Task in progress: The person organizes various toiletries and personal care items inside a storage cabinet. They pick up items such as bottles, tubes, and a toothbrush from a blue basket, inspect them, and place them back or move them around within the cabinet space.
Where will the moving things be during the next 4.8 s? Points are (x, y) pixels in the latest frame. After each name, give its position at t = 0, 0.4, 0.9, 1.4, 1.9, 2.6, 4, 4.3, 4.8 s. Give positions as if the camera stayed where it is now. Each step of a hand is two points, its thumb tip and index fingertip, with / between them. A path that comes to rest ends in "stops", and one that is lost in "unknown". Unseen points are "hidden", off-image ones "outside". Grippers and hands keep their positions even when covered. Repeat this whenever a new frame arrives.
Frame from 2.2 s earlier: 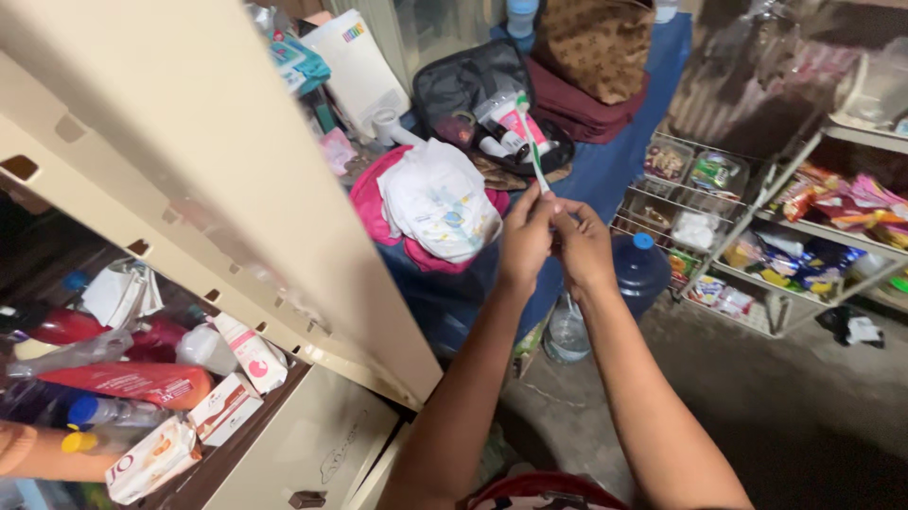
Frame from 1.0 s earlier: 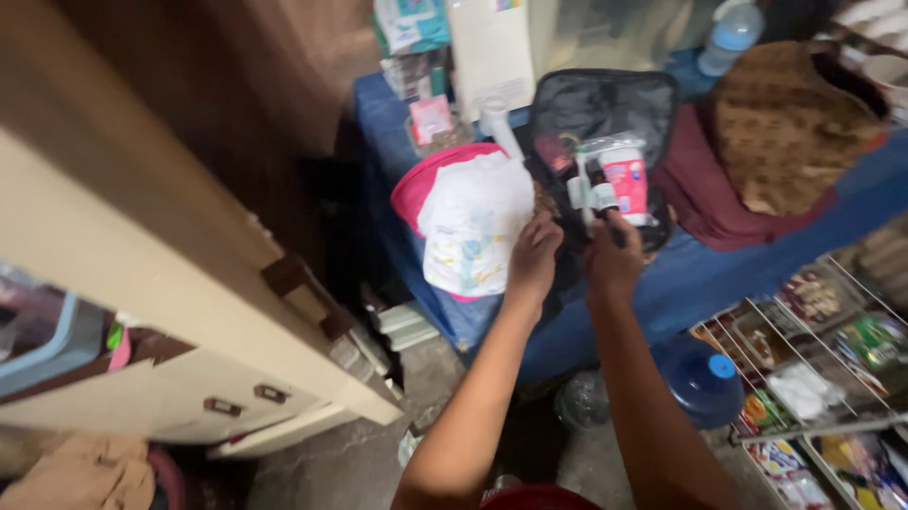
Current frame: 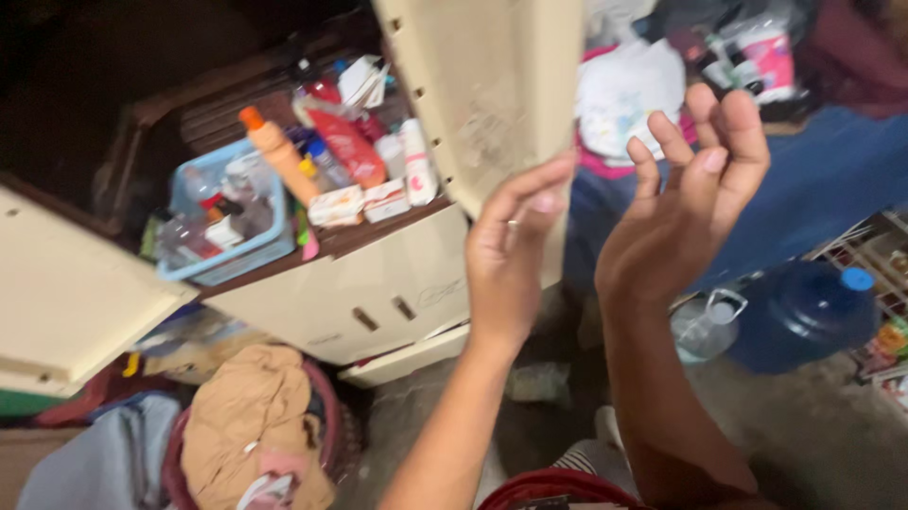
clear plastic case: (248, 177) (248, 177) (248, 177) (248, 177) (248, 177) (296, 183) (282, 184) (286, 189) (300, 190)
left hand: (549, 194)/(564, 163) (321, 255)/(322, 220) (240, 199)/(248, 175) (145, 195)/(149, 182) (215, 171)/(224, 160) (231, 177)/(228, 176) (210, 163)/(202, 162) (215, 161)/(205, 159) (218, 162)/(210, 158)
right hand: (719, 157)/(730, 113) (462, 203)/(480, 158) (339, 135)/(341, 116) (257, 111)/(254, 107) (257, 168)/(251, 165) (305, 217)/(313, 210) (293, 201)/(281, 176) (302, 209)/(284, 182) (306, 202)/(303, 198)

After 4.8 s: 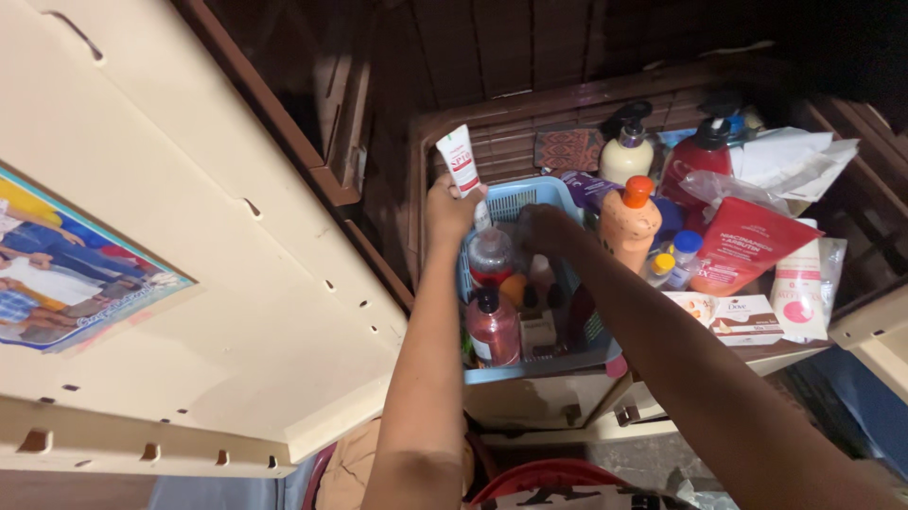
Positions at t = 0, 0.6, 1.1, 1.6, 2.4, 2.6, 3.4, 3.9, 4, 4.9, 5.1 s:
white sunscreen tube with red label: (463, 167) (510, 128) (676, 172) (871, 276) (799, 266) (801, 266) (793, 287) stops
clear plastic case: (522, 227) (589, 160) (720, 232) (835, 307) (795, 290) (798, 298) (807, 291) stops
white and pink Dove soap box: (532, 225) (532, 225) (532, 225) (532, 225) (532, 225) (532, 225) (532, 225) (506, 220) (507, 221) (521, 187) (517, 185)
small clear bottle with orange cap: hidden hidden hidden hidden hidden hidden hidden hidden hidden (496, 205) (494, 149)
left hand: (484, 190)/(472, 179) (530, 143)/(523, 135) (691, 187)/(689, 168) (820, 336)/(802, 304) (765, 347)/(766, 345) (758, 350)/(755, 333) (542, 225)/(545, 204) (498, 256)/(498, 242) (491, 256)/(497, 248) (496, 255)/(496, 242) (487, 189)/(474, 176)
right hand: (526, 245)/(524, 238) (598, 161)/(609, 128) (677, 240)/(718, 191) (842, 312)/(889, 303) (782, 290)/(805, 266) (800, 299)/(813, 282) (646, 211)/(636, 191) (518, 256)/(508, 235) (517, 255)/(512, 237) (513, 244)/(506, 220) (496, 180)/(494, 160)

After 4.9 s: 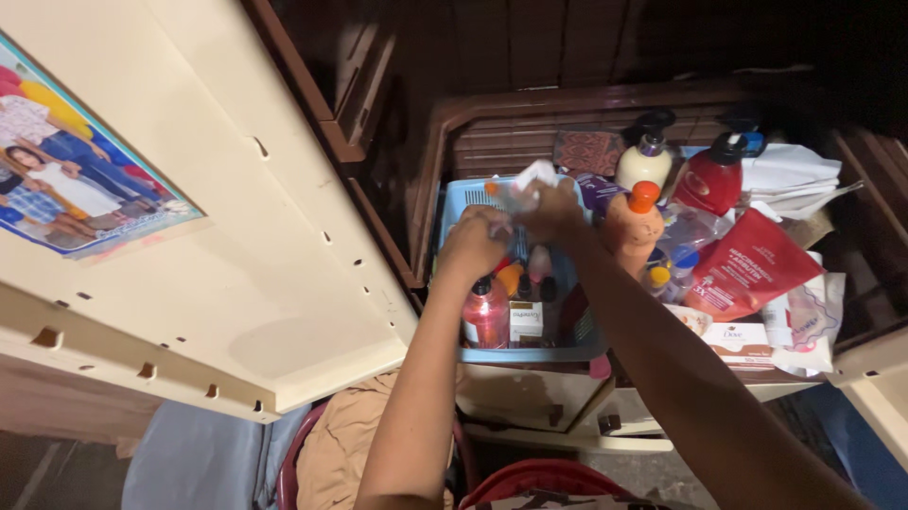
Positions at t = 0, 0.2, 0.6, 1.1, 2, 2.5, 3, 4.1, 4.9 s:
white and pink Dove soap box: (539, 180) (534, 174) (493, 128) (457, 127) (799, 324) (759, 373) (732, 345) (735, 337) (748, 333)
small clear bottle with orange cap: (512, 195) (516, 136) (535, 92) (487, 88) outside (841, 354) (804, 334) (811, 286) (807, 278)
left hand: (504, 240)/(506, 229) (504, 175)/(494, 162) (490, 138)/(488, 126) (460, 138)/(452, 124) (771, 334)/(777, 301) (744, 378)/(746, 354) (726, 353)/(728, 341) (720, 369)/(714, 351) (557, 288)/(568, 257)
right hand: (523, 236)/(520, 211) (513, 166)/(515, 148) (541, 97)/(527, 95) (484, 103)/(491, 82) outside (840, 373)/(858, 373) (796, 350)/(816, 344) (833, 311)/(846, 298) (623, 217)/(669, 167)

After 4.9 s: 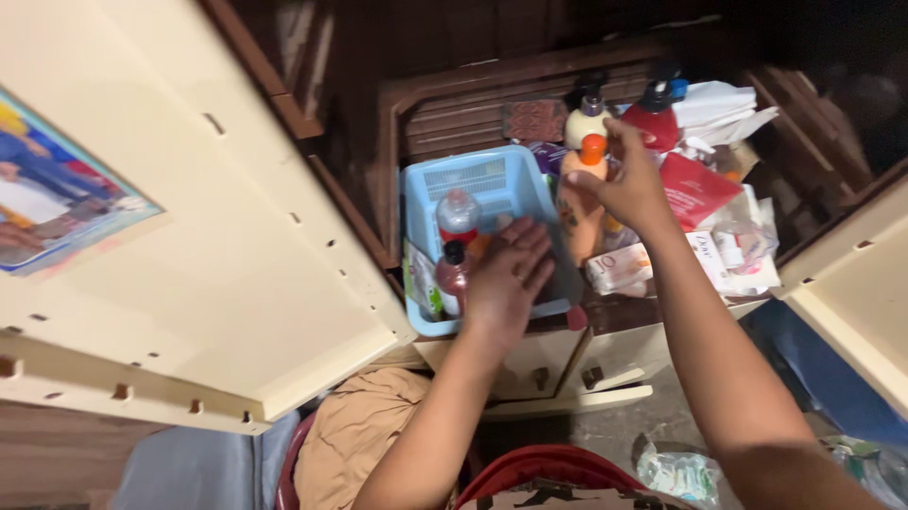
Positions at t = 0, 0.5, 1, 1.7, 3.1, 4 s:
clear bottle with red label: (457, 220) (457, 220) (467, 212) (501, 179) stops
pink bottle with black cap: (453, 273) (453, 273) (453, 273) (453, 273) (453, 273) (469, 294)
left hand: (522, 251)/(528, 220) (448, 249)/(456, 215) (467, 186)/(467, 176) (507, 154)/(490, 132) (457, 166)/(451, 141) (507, 243)/(504, 222)
right hand: (573, 176)/(607, 123) (571, 164)/(578, 143) (513, 213)/(510, 195) (593, 208)/(587, 203) (523, 190)/(516, 182) (583, 265)/(592, 244)

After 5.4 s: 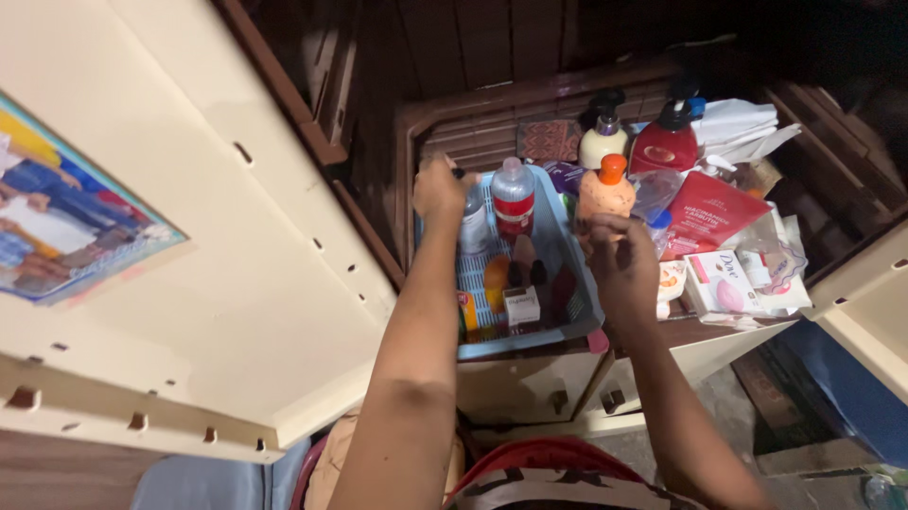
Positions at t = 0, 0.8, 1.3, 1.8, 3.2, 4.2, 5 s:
clear bottle with red label: (512, 198) (512, 198) (506, 205) (486, 212) (456, 201) (444, 189) (444, 189)
pink bottle with black cap: (471, 213) (459, 218) (455, 223) (455, 228) (459, 254) (454, 235) (454, 235)
green and white frog-print packet: (467, 312) (467, 312) (467, 312) (467, 312) (467, 312) (458, 308) (613, 216)
left hand: (477, 179)/(450, 167) (456, 182)/(444, 157) (450, 182)/(446, 166) (449, 172)/(439, 143) (448, 210)/(443, 193) (461, 275)/(433, 253) (614, 177)/(607, 143)
right hand: (596, 231)/(596, 222) (549, 214)/(546, 205) (502, 186)/(507, 162) (478, 194)/(474, 170) (448, 189)/(441, 172) (538, 182)/(526, 170) (619, 188)/(621, 182)

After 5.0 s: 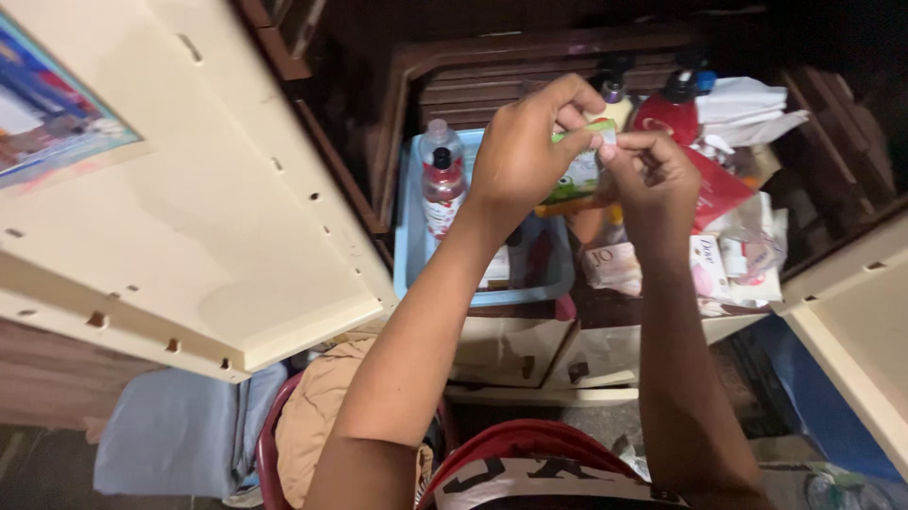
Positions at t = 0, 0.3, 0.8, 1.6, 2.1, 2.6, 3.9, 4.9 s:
green and white frog-print packet: (580, 167) (637, 170) (636, 107) (654, 110) stops
small yellow-tipped stick: hidden (432, 276) (432, 276) (432, 276) (456, 242) (481, 206) (848, 159) (889, 146)
left hand: (600, 135)/(597, 96) (641, 134)/(648, 71) (531, 169)/(509, 135) (437, 253)/(444, 245) (449, 263)/(450, 259) (472, 202)/(475, 200) (846, 156)/(836, 151) (755, 145)/(743, 109)
right hand: (607, 150)/(611, 145) (683, 138)/(687, 141) (678, 125)/(692, 126) (651, 143)/(651, 123) (619, 150)/(616, 141) (628, 175)/(626, 161) outside (800, 189)/(808, 165)

